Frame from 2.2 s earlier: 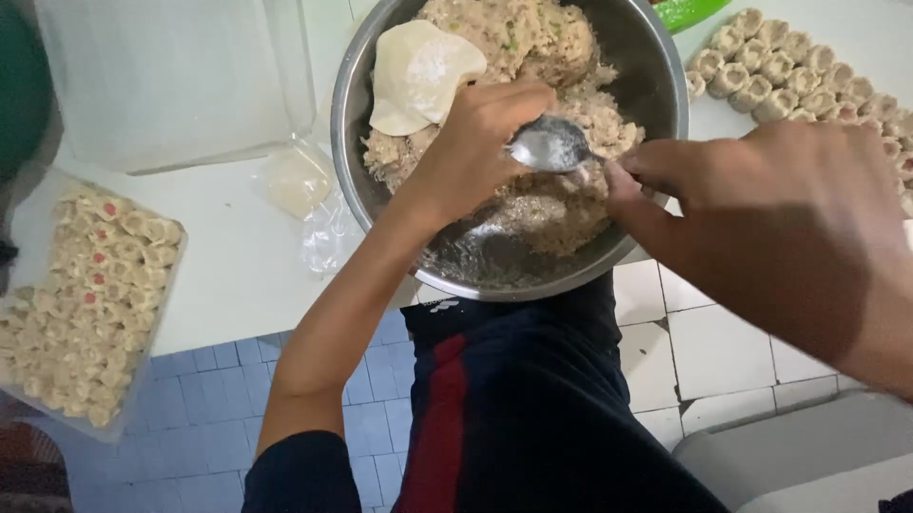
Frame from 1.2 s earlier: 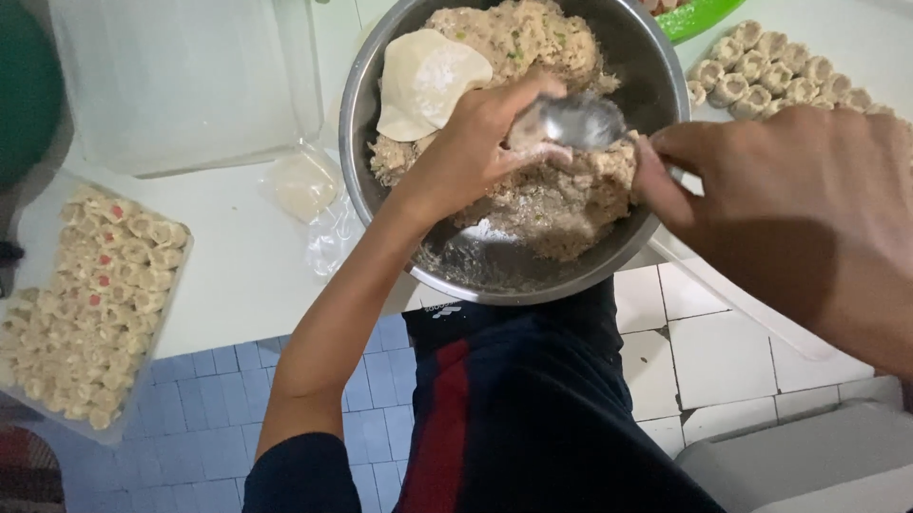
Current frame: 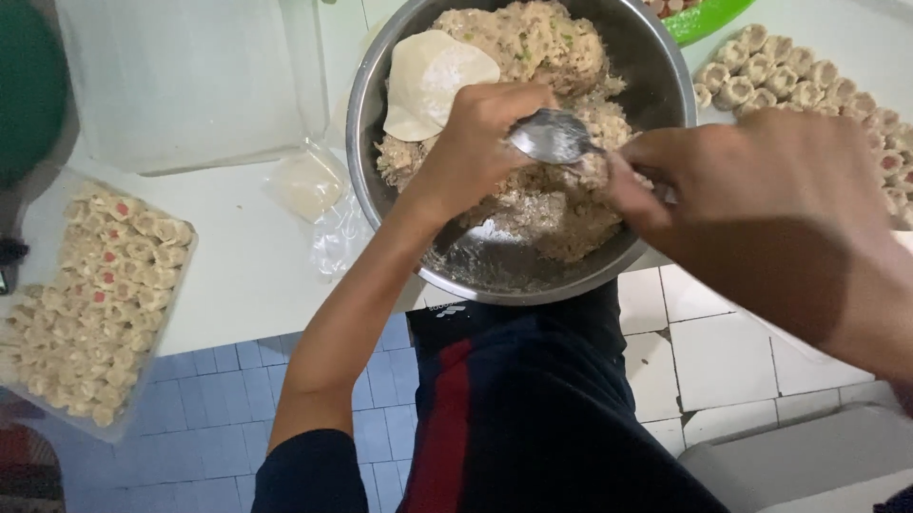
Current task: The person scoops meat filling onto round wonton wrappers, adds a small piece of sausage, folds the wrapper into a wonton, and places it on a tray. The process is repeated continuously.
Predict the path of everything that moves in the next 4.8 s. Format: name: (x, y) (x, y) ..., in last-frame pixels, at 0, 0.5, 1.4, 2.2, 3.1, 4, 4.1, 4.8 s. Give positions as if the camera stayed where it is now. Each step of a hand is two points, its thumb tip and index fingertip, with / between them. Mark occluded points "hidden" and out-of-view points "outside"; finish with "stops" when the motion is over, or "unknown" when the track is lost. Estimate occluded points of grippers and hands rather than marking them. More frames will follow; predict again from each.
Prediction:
metal spoon: (568, 140) (566, 126) (550, 226) stops
filled wonton: hidden (511, 137) (559, 128) (571, 170) (533, 193) (538, 205) (539, 203) (578, 155)
left hand: (568, 131)/(557, 138) (566, 143)/(557, 105) (528, 200)/(552, 31) (589, 182)/(601, 72) (579, 207)/(552, 192) (572, 217)/(555, 194) (575, 220)/(556, 194) (617, 167)/(619, 116)
right hand: (606, 162)/(656, 189) (611, 154)/(660, 174) (552, 165)/(569, 88) (561, 197)/(573, 140) outside outside outside (712, 54)/(713, 33)

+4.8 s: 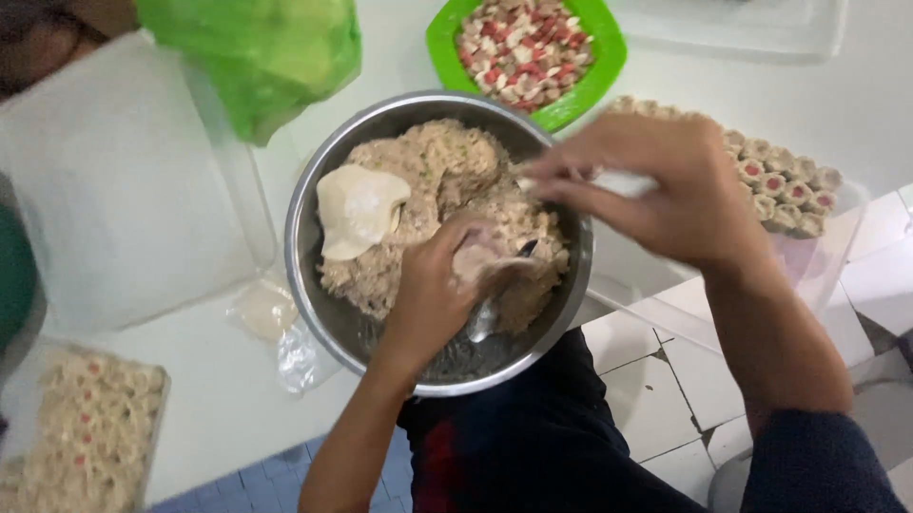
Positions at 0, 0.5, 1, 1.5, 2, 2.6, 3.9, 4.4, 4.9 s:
filled wonton: (476, 262) (507, 279) (492, 279) (495, 272) (496, 284) (494, 287) (494, 311) (629, 175) (614, 169)
small pale sausage piece: (525, 184) (502, 273) (492, 266) (492, 270) hidden hidden hidden hidden hidden
left hand: (513, 265)/(501, 225) (564, 291)/(540, 257) (531, 285)/(509, 284) (534, 294)/(533, 264) (530, 283)/(517, 264) (539, 298)/(524, 274) (446, 282)/(507, 224) (366, 235)/(364, 206) (382, 233)/(377, 209)
right hand: (541, 184)/(538, 168) (535, 288)/(533, 284) (499, 317)/(506, 287) (534, 302)/(553, 267) (492, 324)/(498, 286) (484, 328)/(495, 287) (504, 320)/(491, 283) (619, 189)/(635, 165) (612, 186)/(623, 160)

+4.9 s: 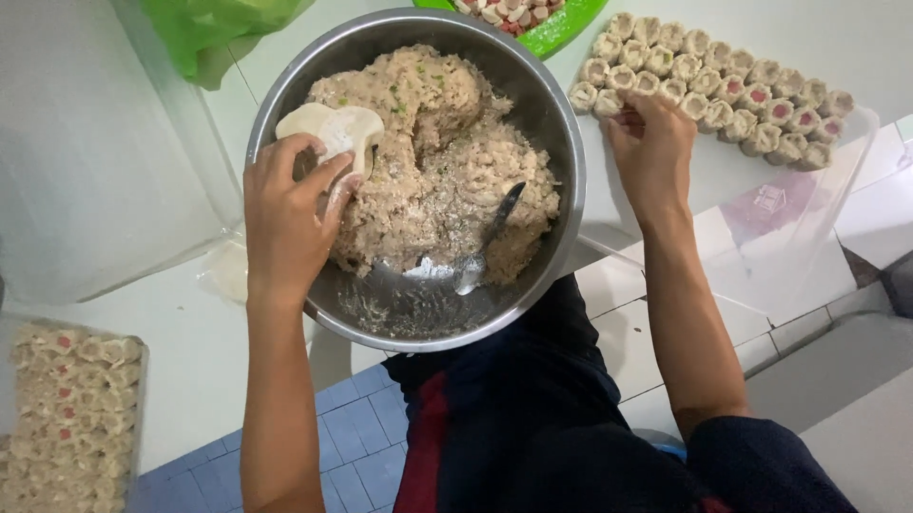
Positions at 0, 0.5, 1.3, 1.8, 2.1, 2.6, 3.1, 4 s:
metal spoon: (489, 239) (489, 239) (394, 284) (354, 303) (356, 288) (351, 293) (418, 304) (490, 249)
round wonton wrapper: (331, 140) (301, 141) (254, 193) (233, 201) (231, 197) (237, 196) (257, 194) (453, 230)
left hand: (354, 185)/(347, 158) (281, 159)/(291, 177) (226, 187)/(198, 159) (187, 206)/(188, 165) (184, 206)/(185, 167) (195, 210)/(201, 171) (205, 206)/(191, 168) (392, 236)/(438, 203)
right hand: (606, 123)/(618, 92) (556, 163)/(563, 125) (457, 255)/(503, 280) (399, 280)/(379, 262) (428, 278)/(400, 275) (408, 282)/(391, 269) (450, 284)/(485, 295) (544, 229)/(556, 238)

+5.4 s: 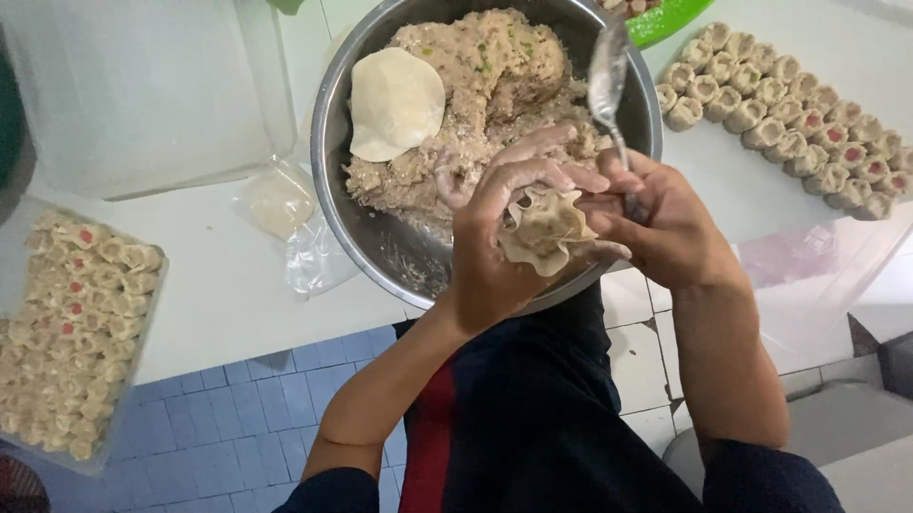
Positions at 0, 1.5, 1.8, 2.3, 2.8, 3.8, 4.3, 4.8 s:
metal spoon: (612, 107) (563, 142) (550, 156) (568, 150) (561, 167) (637, 162) (581, 157) (576, 166)
round wonton wrapper: (544, 228) (502, 143) (495, 156) (513, 152) (512, 165) (513, 160) (519, 154) (511, 164)
left hand: (602, 245)/(570, 163) (542, 175)/(535, 119) (551, 171)/(541, 141) (548, 180)/(547, 140) (518, 178)/(548, 140) (526, 188)/(534, 147) (537, 178)/(549, 133) (539, 185)/(550, 134)
right hand: (588, 228)/(595, 190) (602, 180)/(646, 191) (595, 185)/(654, 216) (593, 183)/(669, 238) (602, 204)/(624, 215) (713, 215)/(709, 207) (616, 188)/(662, 204) (622, 190)/(662, 214)

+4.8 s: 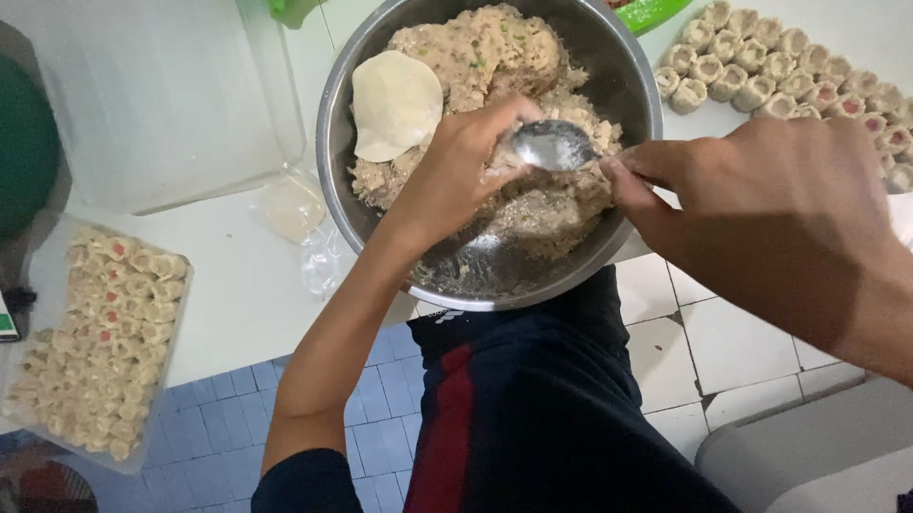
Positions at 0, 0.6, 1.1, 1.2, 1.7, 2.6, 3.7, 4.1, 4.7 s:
metal spoon: (568, 148) (553, 142) (563, 130) (538, 153) (552, 146) (580, 124) (614, 137) (554, 224) (526, 237)
round wonton wrapper: (506, 152) (499, 150) (497, 139) (498, 138) (506, 136) (521, 131) (485, 89) (468, 136) (492, 155)
left hand: (536, 172)/(541, 120) (543, 183)/(541, 115) (528, 156)/(535, 101) (545, 160)/(541, 123) (546, 162)/(549, 124) (553, 157)/(559, 103) (535, 121)/(515, 76) (541, 166)/(523, 135) (459, 123)/(448, 23)
right hand: (614, 168)/(658, 191) (598, 155)/(635, 164) (602, 151)/(638, 161) (588, 165)/(625, 171) (605, 162)/(653, 189) (616, 147)/(663, 158) (634, 162)/(683, 184) (607, 194)/(639, 168) (497, 188)/(506, 136)

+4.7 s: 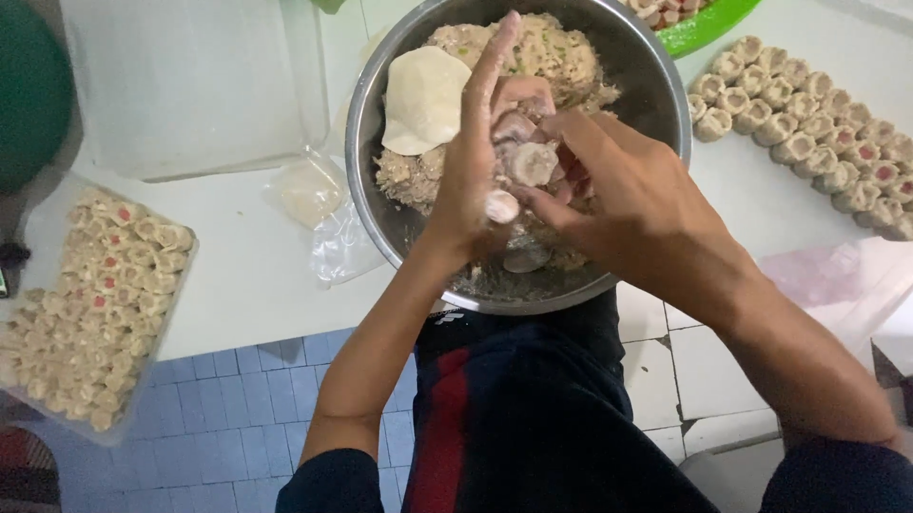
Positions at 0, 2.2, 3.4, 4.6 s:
round wonton wrapper: (532, 162) (478, 148) (557, 180) (554, 182)
left hand: (508, 128)/(504, 29) (528, 160)/(510, 144) (607, 198)/(585, 172) (584, 196)/(591, 162)
right hand: (531, 196)/(548, 146) outside (538, 216)/(568, 170) (533, 217)/(577, 172)

